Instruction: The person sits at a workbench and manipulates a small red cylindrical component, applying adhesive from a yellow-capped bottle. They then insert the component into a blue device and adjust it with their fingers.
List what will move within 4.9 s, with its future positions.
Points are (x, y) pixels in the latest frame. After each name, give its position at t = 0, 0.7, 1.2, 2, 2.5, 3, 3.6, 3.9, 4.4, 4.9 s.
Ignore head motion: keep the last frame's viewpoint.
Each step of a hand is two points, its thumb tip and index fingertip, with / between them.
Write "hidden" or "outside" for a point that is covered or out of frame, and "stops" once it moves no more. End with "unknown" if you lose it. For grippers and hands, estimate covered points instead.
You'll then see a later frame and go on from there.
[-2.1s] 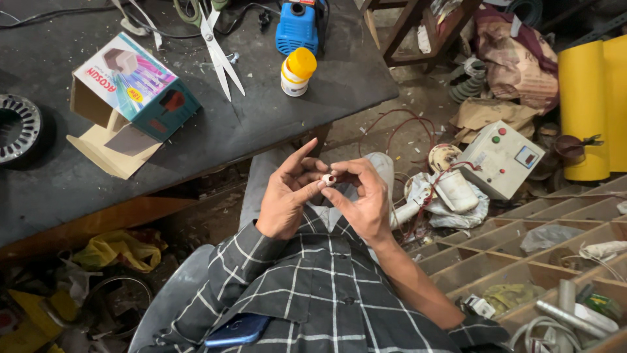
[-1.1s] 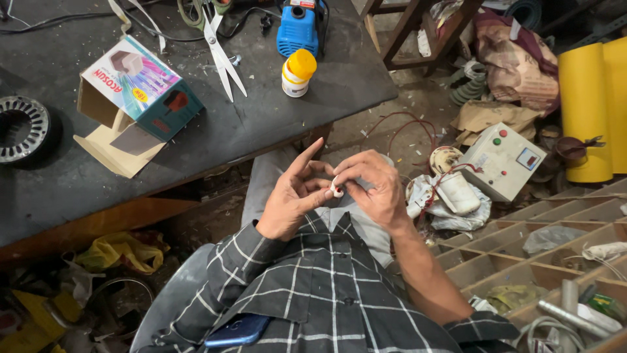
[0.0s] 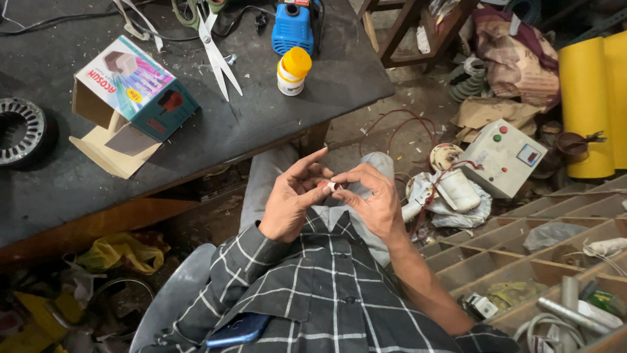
left hand: (328, 189)/(325, 151) (329, 186)/(328, 149) (329, 184)/(322, 141) (337, 193)/(320, 136) (336, 192)/(318, 137) (330, 186)/(315, 140) (327, 181)/(305, 135) (328, 183)/(313, 133) (325, 184)/(323, 142) (324, 181)/(306, 131)
right hand: (334, 195)/(337, 180) (336, 188)/(338, 176) (335, 185)/(335, 173) (341, 179)/(341, 170) (342, 184)/(344, 177) (340, 187)/(338, 178) (331, 187)/(335, 165) (335, 186)/(339, 165) (331, 183)/(332, 166) (332, 179)/(341, 165)

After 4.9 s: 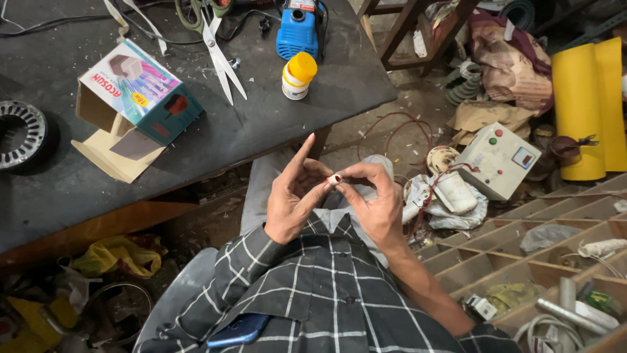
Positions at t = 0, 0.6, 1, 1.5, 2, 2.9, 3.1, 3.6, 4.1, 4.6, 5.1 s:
small red cylindrical component with white tape: (333, 180) (332, 183) (333, 181) (329, 177) (317, 166) (282, 141) (271, 111) (270, 90) (272, 79) (279, 77) (280, 74)
yellow bottle cap with applicator: (303, 66) (303, 66) (303, 66) (303, 66) (303, 66) (303, 66) (303, 66) (305, 60) (320, 48) (324, 53) (319, 55)
left hand: (330, 185)/(312, 136) (332, 188)/(314, 137) (331, 187)/(311, 138) (327, 184)/(307, 137) (319, 174)/(294, 129) (284, 146)/(255, 106) (275, 118)/(243, 77) (272, 95)/(246, 58) (276, 82)/(249, 46) (285, 81)/(254, 39) (287, 79)/(256, 26)
right hand: (338, 183)/(347, 170) (338, 188)/(341, 173) (337, 190)/(336, 175) (334, 186)/(335, 173) (329, 171)/(324, 165) (307, 143)/(306, 136) (322, 94)/(322, 64) (308, 73)/(293, 41) (324, 53)/(314, 28) (328, 52)/(321, 33) (325, 56)/(316, 36)

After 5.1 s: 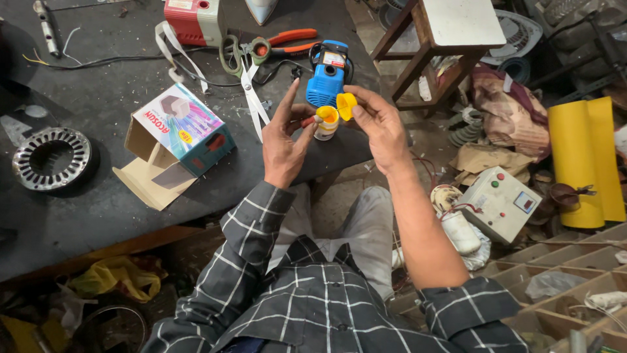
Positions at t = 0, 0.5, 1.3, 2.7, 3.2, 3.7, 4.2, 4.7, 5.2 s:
small red cylindrical component with white tape: (312, 121) (316, 120) (315, 119) (321, 120) stops
yellow bottle cap with applicator: (346, 105) (350, 102) (353, 107) (357, 118) (359, 121) (360, 117) (361, 118) (361, 117) (366, 124)
left hand: (317, 125)/(295, 80) (319, 124)/(292, 73) (322, 122)/(288, 75) (322, 126)/(294, 80) (326, 128)/(297, 80) stops
right hand: (354, 108)/(347, 90) (357, 105)/(351, 86) (360, 112)/(356, 91) (363, 125)/(361, 102) (367, 127)/(363, 105) (365, 124)/(364, 100) (362, 127)/(363, 102) (363, 127)/(367, 100) (369, 135)/(371, 108)

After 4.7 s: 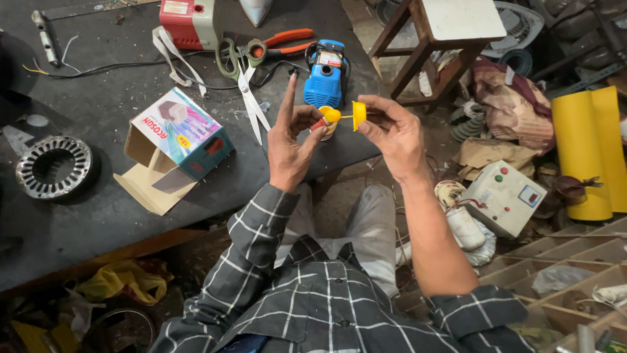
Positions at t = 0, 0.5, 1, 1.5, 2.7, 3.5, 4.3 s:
small red cylindrical component with white tape: (319, 124) (320, 123) (313, 119) (309, 119) (333, 121) (337, 118) (351, 73)
yellow bottle cap with applicator: (359, 116) (364, 123) (358, 104) (331, 112) stops
left hand: (324, 130)/(290, 77) (326, 128)/(290, 77) (317, 125)/(277, 78) (313, 125)/(271, 81) (332, 132)/(304, 94) (342, 150)/(294, 111) (309, 74)/(289, 33)
right hand: (360, 127)/(363, 99) (367, 134)/(369, 107) (361, 111)/(360, 87) (337, 121)/(322, 98) (326, 138)/(339, 123) (331, 125)/(343, 109) (348, 77)/(351, 68)

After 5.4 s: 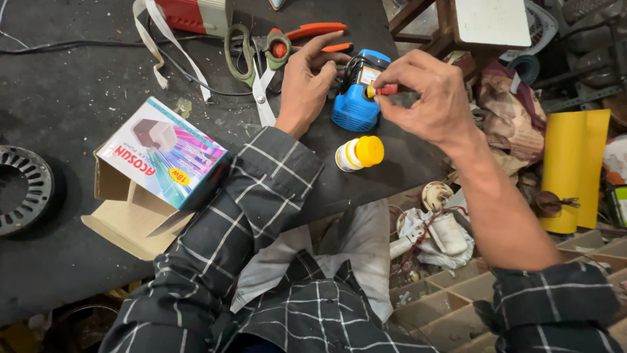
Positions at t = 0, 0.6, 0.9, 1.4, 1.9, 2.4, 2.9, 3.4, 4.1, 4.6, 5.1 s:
small red cylindrical component with white tape: (381, 90) (379, 85) (383, 75) (387, 69) (387, 69) (380, 71) (378, 71) (379, 70) (384, 73) (384, 77) (386, 79)
left hand: (331, 65)/(342, 28) (333, 57)/(342, 26) (355, 68)/(359, 17) (362, 73)/(365, 22) (363, 81)/(365, 15) (371, 85)/(379, 14) (366, 86)/(376, 15) (367, 87)/(382, 24) (371, 92)/(386, 35) (374, 92)/(380, 25) (370, 89)/(370, 16)
right hand: (381, 96)/(379, 82) (384, 89)/(381, 75) (388, 78)/(386, 64) (400, 69)/(397, 56) (396, 70)/(394, 58) (382, 73)/(387, 65) (380, 74)/(386, 67) (384, 73)/(387, 66) (396, 72)/(395, 68) (387, 80)/(388, 70) (386, 85)/(391, 65)

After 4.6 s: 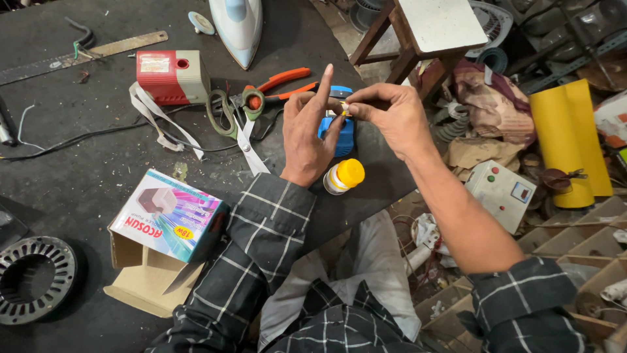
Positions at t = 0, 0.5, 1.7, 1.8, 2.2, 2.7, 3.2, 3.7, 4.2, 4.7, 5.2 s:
small red cylindrical component with white tape: (347, 107) (349, 108) (355, 111) (356, 112) (358, 112) (361, 116) (366, 117) (361, 113) (365, 111) (357, 120) (354, 124)
right hand: (352, 108)/(351, 100) (351, 112)/(351, 95) (354, 120)/(360, 95) (355, 120)/(362, 95) (360, 121)/(366, 97) (362, 126)/(365, 102) (364, 124)/(368, 107) (359, 121)/(364, 107) (361, 118)/(367, 102) (359, 127)/(363, 110) (357, 130)/(359, 115)

